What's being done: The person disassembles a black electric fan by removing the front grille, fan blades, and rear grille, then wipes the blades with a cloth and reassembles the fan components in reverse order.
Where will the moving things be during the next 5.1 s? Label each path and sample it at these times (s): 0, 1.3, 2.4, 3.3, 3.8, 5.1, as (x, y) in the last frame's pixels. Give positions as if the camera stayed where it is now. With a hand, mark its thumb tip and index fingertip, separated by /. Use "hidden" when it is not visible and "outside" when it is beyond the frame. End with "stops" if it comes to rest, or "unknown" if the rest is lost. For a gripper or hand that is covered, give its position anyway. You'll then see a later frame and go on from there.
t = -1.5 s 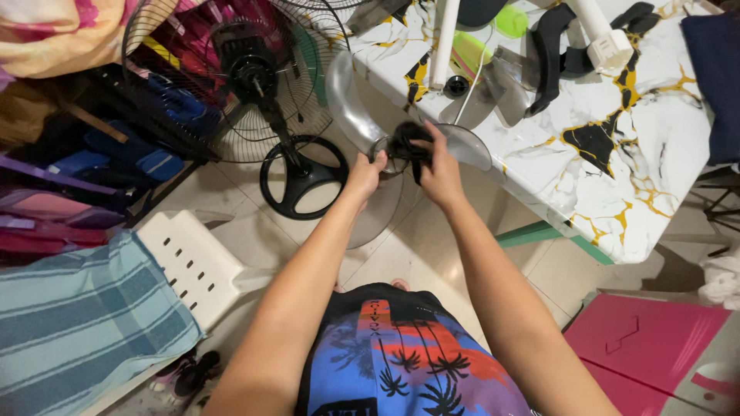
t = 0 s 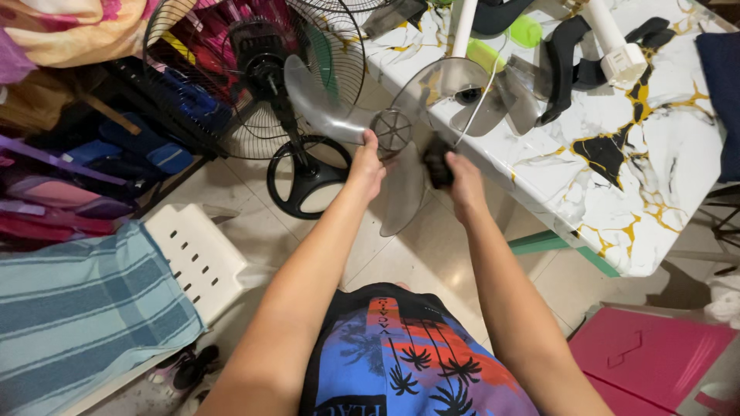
translucent gray three-blade fan propeller: (391, 132) (378, 141) (381, 156) (397, 146) (380, 135) (398, 152)
black wiping cloth: (437, 163) (445, 171) (430, 136) (425, 134) (428, 167) (474, 124)
left hand: (367, 131)/(386, 135) (374, 131)/(373, 143) (380, 146)/(385, 152) (395, 140)/(397, 140) (377, 132)/(379, 128) (395, 148)/(395, 146)
right hand: (441, 158)/(436, 156) (463, 159)/(453, 157) (440, 149)/(430, 134) (428, 144)/(426, 126) (437, 165)/(429, 156) (472, 144)/(475, 116)

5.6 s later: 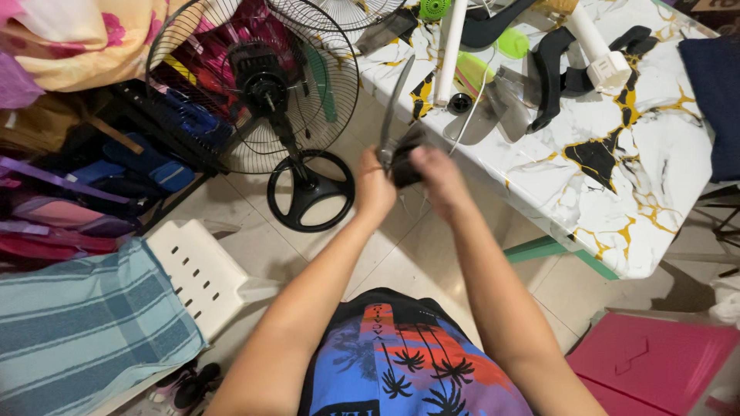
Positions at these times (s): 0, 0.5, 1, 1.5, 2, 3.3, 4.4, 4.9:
translucent gray three-blade fan propeller: (387, 153) (422, 146) (404, 155) (387, 131) (385, 128) (395, 159) (397, 176) (428, 208)
black wiping cloth: (406, 165) (455, 143) (464, 164) (416, 156) (437, 156) (442, 140) (420, 153) (414, 81)
left hand: (395, 164)/(380, 147) (377, 149)/(384, 158) (390, 150)/(396, 150) (380, 135)/(373, 127) (375, 133)/(366, 125) (383, 142)/(383, 146) (400, 159)/(391, 152) (439, 202)/(429, 188)
right hand: (424, 154)/(423, 151) (453, 143)/(452, 139) (468, 151)/(457, 159) (417, 175)/(411, 162) (435, 179)/(430, 163) (455, 154)/(446, 138) (432, 162)/(428, 147) (421, 100)/(422, 76)

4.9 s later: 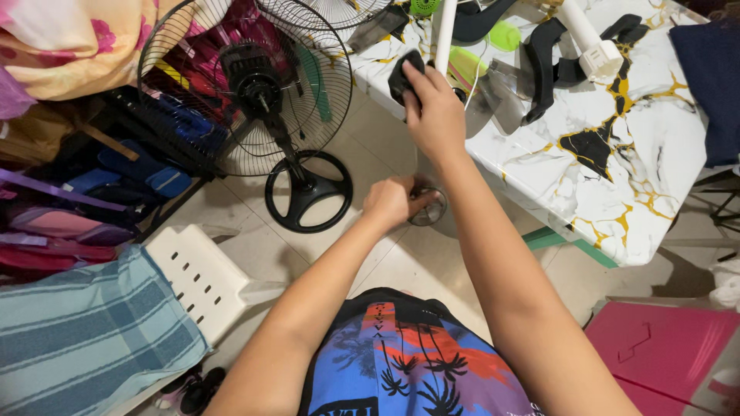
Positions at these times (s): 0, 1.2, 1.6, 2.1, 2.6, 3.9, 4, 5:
translucent gray three-blade fan propeller: (425, 205) (415, 213) (414, 215) (408, 217) (410, 207) (410, 216) (405, 217) (399, 156)
black wiping cloth: (405, 77) (441, 110) (440, 121) (440, 128) (455, 122) (448, 127) (449, 131) (443, 154)
left hand: (436, 198)/(425, 185) (427, 210)/(414, 196) (427, 209)/(422, 193) (422, 213)/(419, 196) (423, 200)/(420, 185) (425, 212)/(422, 197) (421, 214)/(417, 199) (389, 143)/(386, 133)
right hand: (412, 97)/(412, 72) (452, 95)/(445, 100) (443, 114)/(438, 113) (449, 104)/(434, 113) (474, 99)/(455, 96) (451, 100)/(445, 111) (453, 99)/(444, 114) (440, 155)/(445, 143)

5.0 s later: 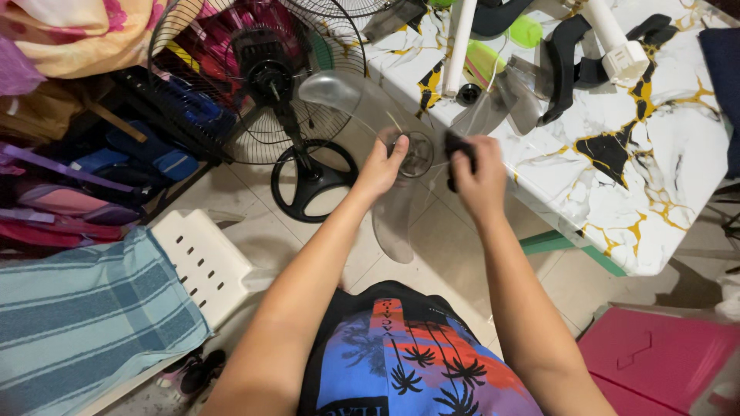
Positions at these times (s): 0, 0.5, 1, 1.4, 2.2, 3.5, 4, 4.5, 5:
translucent gray three-blade fan propeller: (412, 154) (409, 155) (409, 143) (407, 148) (403, 148) (408, 160) (397, 158) (389, 169) (396, 179)
black wiping cloth: (458, 155) (422, 178) (425, 169) (429, 196) (418, 192) (400, 185) (431, 170) (418, 172) (408, 177)
left hand: (402, 139)/(399, 129) (408, 141)/(404, 134) (409, 133)/(404, 122) (402, 140)/(402, 125) (384, 135)/(393, 125) (389, 153)/(398, 142) (387, 125)/(380, 133) (392, 136)/(382, 140) (401, 149)/(390, 150)
right hand: (455, 156)/(460, 143) (421, 177)/(427, 166) (430, 182)/(422, 162) (426, 181)/(425, 172) (420, 182)/(414, 162) (402, 175)/(393, 154) (432, 180)/(430, 152) (419, 190)/(405, 169) (413, 193)/(408, 186)

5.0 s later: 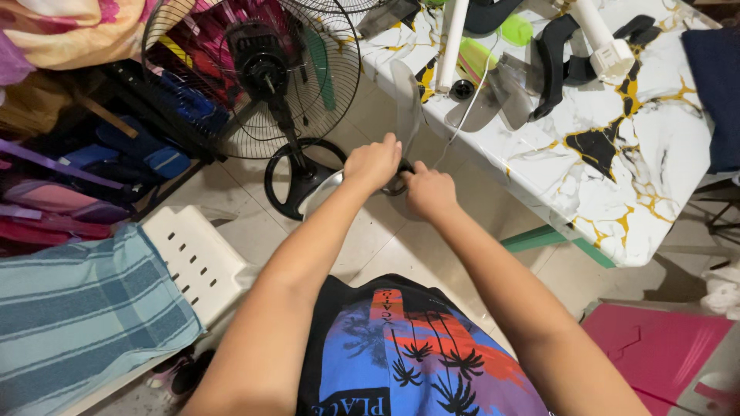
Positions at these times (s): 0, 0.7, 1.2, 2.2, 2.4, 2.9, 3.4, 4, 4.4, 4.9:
translucent gray three-blade fan propeller: (393, 174) (399, 170) (391, 159) (394, 151) (396, 150) (401, 143) (403, 142) (397, 146) (386, 140) (379, 127)
black wiping cloth: (406, 172) (411, 190) (446, 185) (423, 185) (416, 170) (410, 166) (415, 185) (399, 164) (412, 160) (420, 219)
left hand: (399, 145)/(388, 146) (399, 142)/(387, 143) (370, 131)/(367, 135) (376, 122)/(373, 131) (376, 121)/(373, 132) (384, 122)/(381, 129) (371, 128)/(375, 128) (372, 135)/(402, 152) (369, 133)/(398, 147) (369, 135)/(373, 127)
right hand: (411, 188)/(405, 182) (408, 198)/(407, 182) (443, 180)/(437, 158) (418, 169)/(413, 149) (420, 168)/(410, 139) (408, 158)/(410, 139) (413, 172)/(410, 156) (399, 162)/(411, 148) (403, 154)/(415, 137) (422, 211)/(403, 195)

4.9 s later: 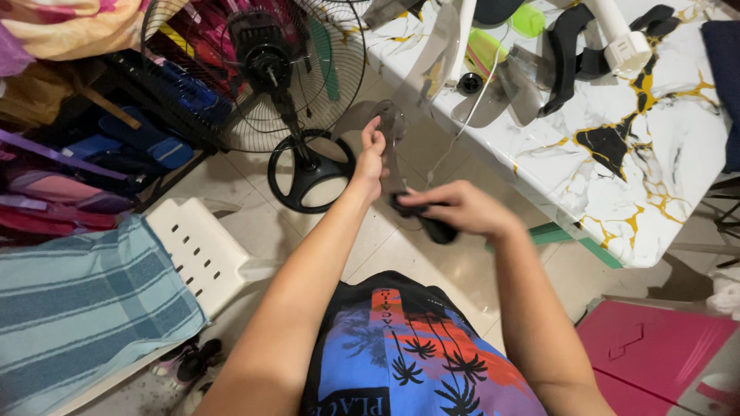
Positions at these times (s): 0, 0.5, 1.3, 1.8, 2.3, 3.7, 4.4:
translucent gray three-blade fan propeller: (387, 122) (409, 135) (396, 120) (403, 141) (386, 125) (407, 162) (414, 173)
black wiping cloth: (428, 217) (413, 153) (424, 170) (413, 185) (452, 172) (434, 148) (470, 149)
left hand: (377, 130)/(381, 122) (394, 137)/(421, 156) (389, 128)/(388, 122) (416, 140)/(395, 133) (406, 132)/(374, 105) (413, 187)/(419, 175) (411, 199)/(422, 163)
right hand: (430, 209)/(411, 193) (417, 142)/(427, 112) (435, 146)/(424, 142) (403, 174)/(405, 164) (448, 165)/(448, 150) (441, 132)/(420, 139) (487, 119)/(468, 132)

